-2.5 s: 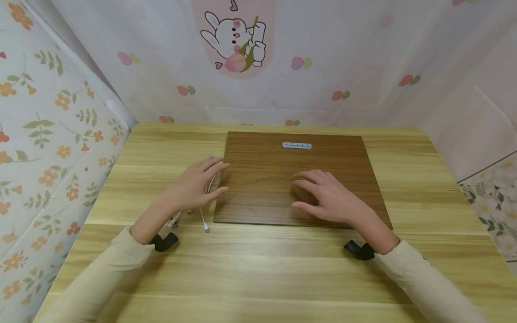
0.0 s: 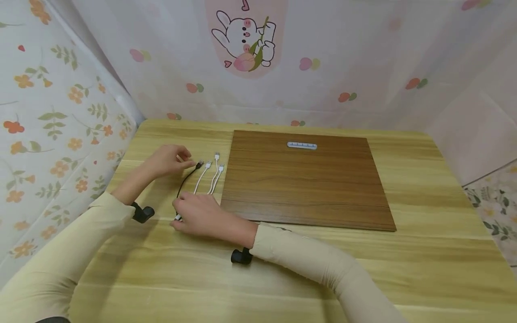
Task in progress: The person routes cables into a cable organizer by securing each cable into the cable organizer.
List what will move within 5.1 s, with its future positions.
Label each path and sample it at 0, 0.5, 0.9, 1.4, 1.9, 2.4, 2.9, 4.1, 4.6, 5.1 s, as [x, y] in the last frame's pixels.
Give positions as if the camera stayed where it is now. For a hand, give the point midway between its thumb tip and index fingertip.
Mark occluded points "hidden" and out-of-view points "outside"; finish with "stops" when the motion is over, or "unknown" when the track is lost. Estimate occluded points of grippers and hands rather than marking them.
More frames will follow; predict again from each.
short black USB cable: [181, 185] [181, 183] [178, 184] [175, 186] [177, 184] [176, 183] [171, 181] [185, 180] [202, 177] [214, 175]
left hand: [194, 161] [199, 162] [201, 162] [204, 164] [202, 165] [196, 164] [189, 160] [192, 153] [201, 150] [215, 149]
right hand: [178, 220] [176, 219] [177, 218] [178, 219] [180, 217] [177, 220] [174, 218] [200, 212] [211, 210] [222, 207]

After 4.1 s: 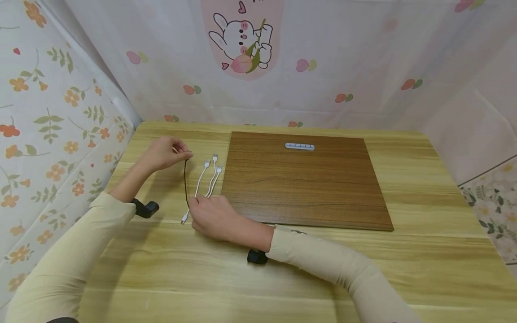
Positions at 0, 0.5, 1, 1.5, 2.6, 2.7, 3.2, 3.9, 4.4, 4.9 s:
short black USB cable: [185, 183] [198, 180] [209, 178] [222, 177] [245, 174] [248, 173] [262, 169] [273, 165] [280, 163] [286, 162]
left hand: [190, 155] [199, 152] [213, 150] [229, 149] [252, 146] [255, 145] [266, 139] [278, 135] [285, 135] [292, 136]
right hand: [199, 214] [210, 212] [221, 208] [234, 205] [258, 201] [260, 200] [275, 198] [281, 194] [285, 191] [291, 188]

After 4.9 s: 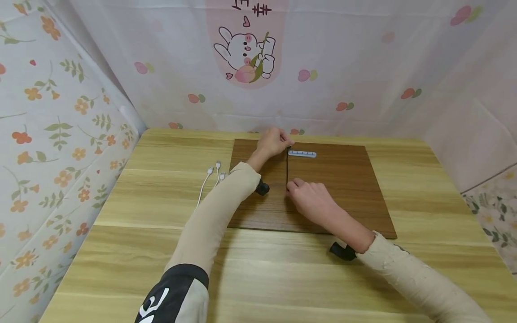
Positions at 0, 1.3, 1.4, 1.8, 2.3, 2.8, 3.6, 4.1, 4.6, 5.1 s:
left hand: [294, 143] [298, 144] [298, 144] [297, 145] [295, 146] [287, 145] [270, 150] [254, 148] [232, 151] [216, 158]
right hand: [293, 194] [302, 191] [302, 192] [297, 195] [295, 194] [290, 195] [276, 200] [265, 202] [252, 206] [240, 210]

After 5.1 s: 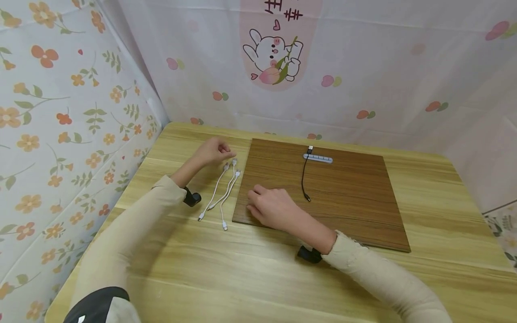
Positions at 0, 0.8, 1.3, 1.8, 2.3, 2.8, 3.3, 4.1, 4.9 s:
left hand: [234, 155] [228, 164] [229, 167] [229, 168] [228, 167] [228, 167] [227, 166] [224, 164] [224, 161]
right hand: [253, 207] [227, 219] [222, 219] [217, 217] [208, 220] [206, 220] [204, 220] [203, 217] [211, 213]

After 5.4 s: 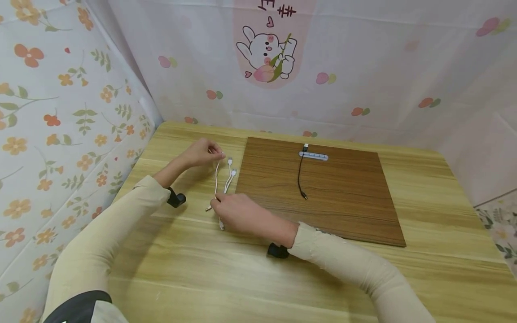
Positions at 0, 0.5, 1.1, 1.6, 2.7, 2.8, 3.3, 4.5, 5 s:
short white USB cable: [217, 181] [228, 176] [243, 174] [255, 172] [274, 171] [275, 170] [279, 170] [292, 168] [298, 167]
left hand: [224, 157] [232, 152] [245, 148] [258, 146] [278, 144] [278, 144] [283, 144] [296, 139] [304, 141]
right hand: [221, 212] [238, 207] [252, 201] [264, 200] [285, 199] [286, 199] [292, 199] [302, 197] [306, 196]

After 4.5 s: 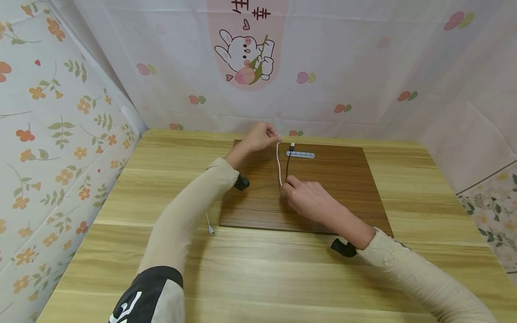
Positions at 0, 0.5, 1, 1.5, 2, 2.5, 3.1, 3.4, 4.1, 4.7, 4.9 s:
short white USB cable: [279, 168] [285, 167] [290, 168] [296, 168] stops
left hand: [281, 139] [289, 141] [297, 145] [300, 144] [300, 146] [300, 146] [301, 147] [301, 147] [297, 145] [290, 146] [287, 146]
right hand: [290, 196] [294, 195] [298, 196] [303, 193] [305, 191] [306, 190] [305, 192] [303, 192] [299, 193] [293, 194] [289, 194]

